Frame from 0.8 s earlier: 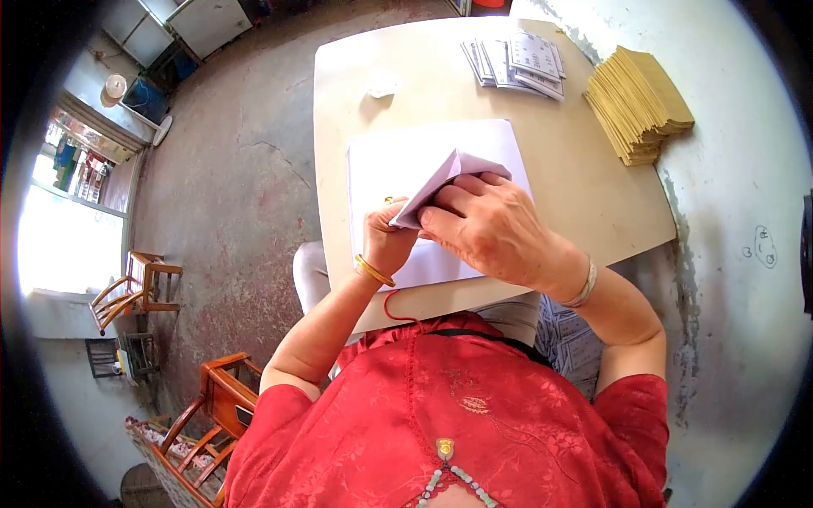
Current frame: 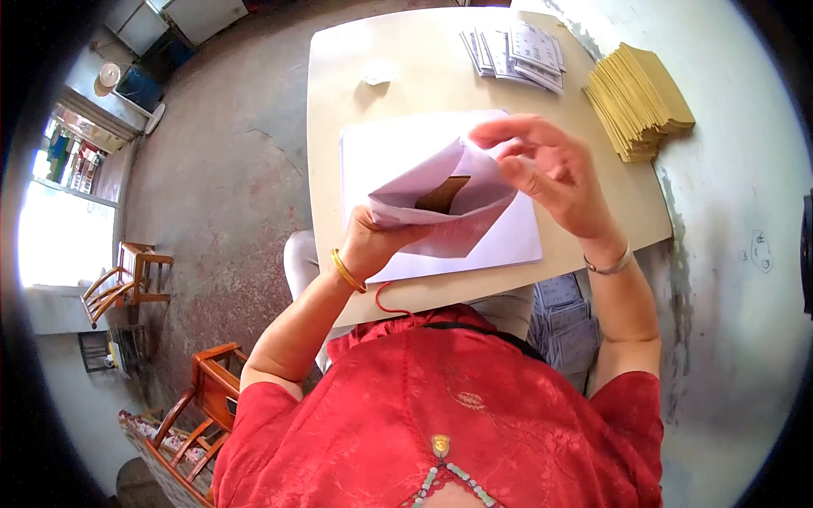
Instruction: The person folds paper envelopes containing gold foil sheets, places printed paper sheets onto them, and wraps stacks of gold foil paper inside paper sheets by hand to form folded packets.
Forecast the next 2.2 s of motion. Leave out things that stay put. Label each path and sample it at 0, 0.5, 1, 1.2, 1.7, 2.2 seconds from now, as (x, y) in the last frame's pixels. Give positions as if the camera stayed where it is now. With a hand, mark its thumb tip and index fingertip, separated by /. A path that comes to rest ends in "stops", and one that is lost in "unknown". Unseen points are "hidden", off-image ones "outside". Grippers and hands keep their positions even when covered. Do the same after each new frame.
white folded paper packet: (447, 210) (450, 228) (450, 238) (453, 242) (440, 220) (448, 225)
left hand: (426, 225)/(430, 207) (433, 241)/(435, 217) (435, 252)/(441, 227) (434, 259)/(441, 238) (429, 237)/(432, 216) (432, 242)/(436, 219)
right hand: (497, 165)/(487, 139) (484, 207)/(455, 192) (500, 215)/(456, 202) (501, 230)/(475, 230) (485, 206)/(500, 194) (489, 186)/(488, 163)

